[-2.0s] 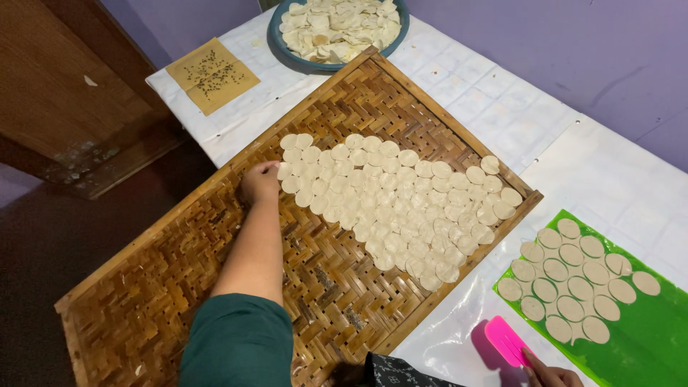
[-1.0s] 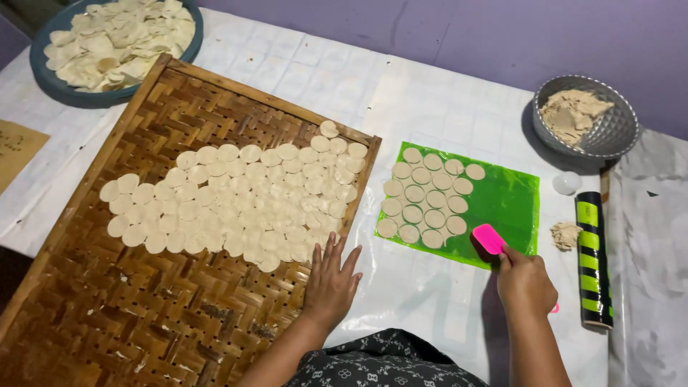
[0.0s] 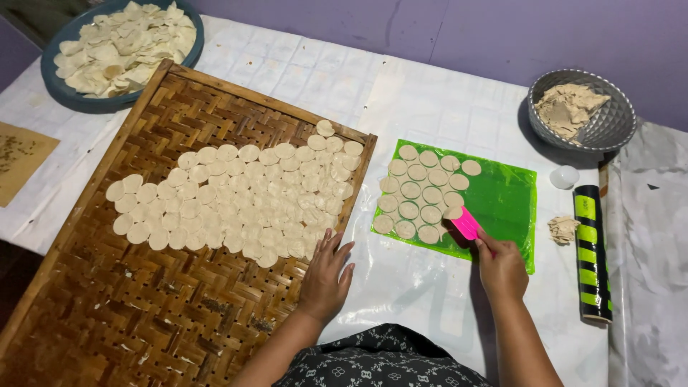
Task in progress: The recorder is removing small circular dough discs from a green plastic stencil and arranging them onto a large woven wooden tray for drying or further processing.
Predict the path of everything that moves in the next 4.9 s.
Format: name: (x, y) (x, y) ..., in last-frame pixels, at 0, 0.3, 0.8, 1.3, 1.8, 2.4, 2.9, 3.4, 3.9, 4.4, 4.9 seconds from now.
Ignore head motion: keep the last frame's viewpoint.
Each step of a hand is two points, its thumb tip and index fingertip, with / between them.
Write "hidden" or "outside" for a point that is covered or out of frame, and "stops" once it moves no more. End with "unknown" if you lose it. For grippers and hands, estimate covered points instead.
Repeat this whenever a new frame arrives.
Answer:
pink spatula: (473, 231) (424, 251) (393, 270) (408, 269) (418, 267) (479, 228) (472, 216) (398, 256) (378, 274) (384, 271) (423, 246)
round dough disc: (453, 213) (393, 237) (357, 262) (318, 272) (305, 263) (300, 266) stops
round dough disc: (454, 200) (454, 200) (454, 200) (454, 200) (454, 200) (454, 200) (449, 198) (364, 248) (321, 273) (281, 265) (280, 263)
left hand: (352, 265)/(352, 243) (352, 251)/(359, 245) (352, 260)/(351, 257) (313, 271)/(312, 267) (299, 260)/(299, 254) (320, 280)/(325, 267) (328, 281)/(333, 272) (331, 258)/(349, 260) (323, 271)/(322, 266) (286, 266)/(283, 260) (285, 266)/(268, 248)
right hand: (479, 243)/(480, 234) (434, 260)/(430, 243) (402, 284)/(394, 266) (416, 279)/(410, 264) (424, 278)/(421, 264) (482, 230)/(484, 226) (475, 222)/(478, 219) (409, 262)/(404, 246) (388, 284)/(378, 271) (394, 282)/(388, 269) (426, 257)/(425, 244)

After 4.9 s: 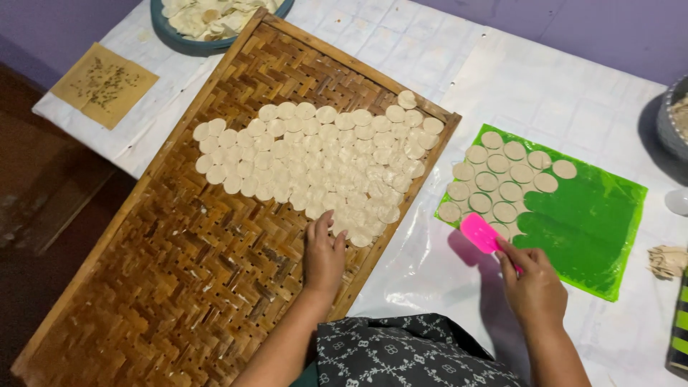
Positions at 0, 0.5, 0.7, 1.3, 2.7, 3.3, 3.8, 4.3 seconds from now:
pink spatula: (493, 245) (590, 210) (586, 197) (594, 187) (463, 273) (463, 281) (498, 255) (568, 210)
round dough disc: (564, 169) (564, 169) (564, 169) (581, 161) (322, 109) (334, 101) (329, 97) (331, 94)
left hand: (344, 233)/(331, 212) (337, 235)/(320, 213) (335, 238)/(319, 216) (344, 231)/(342, 220) (319, 115)/(320, 113) (334, 91)/(331, 93) (333, 96)/(319, 74) (405, 196)/(405, 172)
right hand: (495, 258)/(497, 243) (593, 211)/(598, 211) (598, 200)/(593, 200) (595, 198)/(602, 190) (466, 279)/(467, 263) (469, 295)/(468, 276) (503, 268)/(507, 250) (574, 217)/(569, 212)

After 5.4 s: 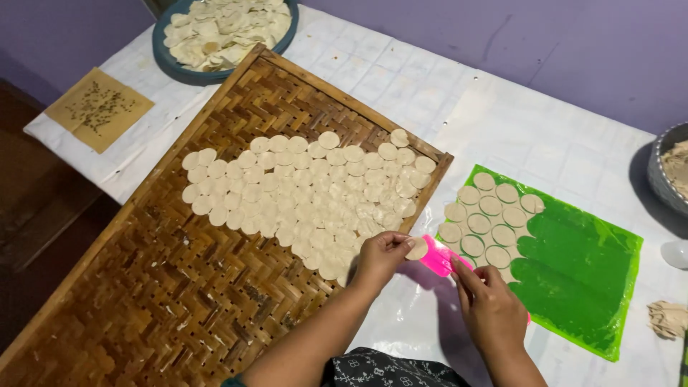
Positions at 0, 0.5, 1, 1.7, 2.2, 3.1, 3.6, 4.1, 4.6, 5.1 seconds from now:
pink spatula: (451, 267) (451, 271) (479, 278) (555, 281) (545, 280) (565, 239) (552, 234) (577, 223) (585, 219) (592, 222)
round dough disc: (416, 248) (307, 155) (308, 136) stops
dough scraps: hidden hidden hidden (509, 270) (509, 265) (535, 222) (521, 220) (542, 215) (558, 214) (557, 205)
left hand: (412, 242)/(412, 240) (311, 159)/(309, 153) (305, 133)/(305, 132) (346, 173)/(333, 140) (446, 295)/(453, 285) (444, 299)/(448, 295) stops
right hand: (457, 281)/(452, 261) (472, 287)/(471, 269) (496, 308)/(497, 288) (544, 308)/(550, 298) (534, 300)/(536, 293) (553, 261)/(555, 257) (539, 252)/(545, 250) (560, 244)/(568, 240) (570, 243)/(582, 228) (556, 208)/(563, 203)

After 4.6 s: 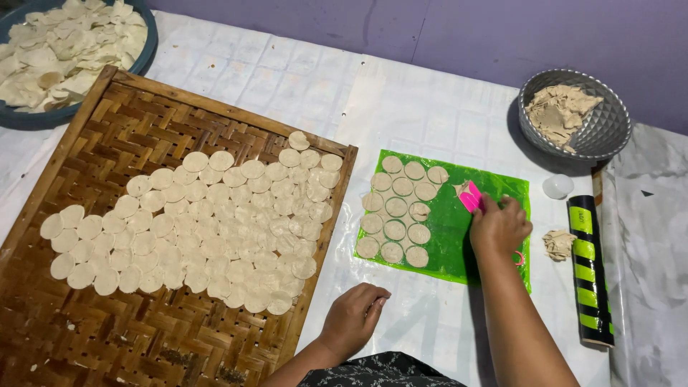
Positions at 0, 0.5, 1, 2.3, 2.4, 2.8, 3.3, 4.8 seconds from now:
dough scraps: (462, 188) (459, 180) (432, 181) (436, 212) (448, 209) (425, 213) (414, 199) hidden
right hand: (477, 212)/(483, 196) (459, 184)/(464, 177) (429, 181)/(432, 181) (436, 210)/(444, 212) (442, 212)/(449, 210) (423, 214)/(427, 212) (413, 200)/(416, 198) (405, 221)/(411, 219)

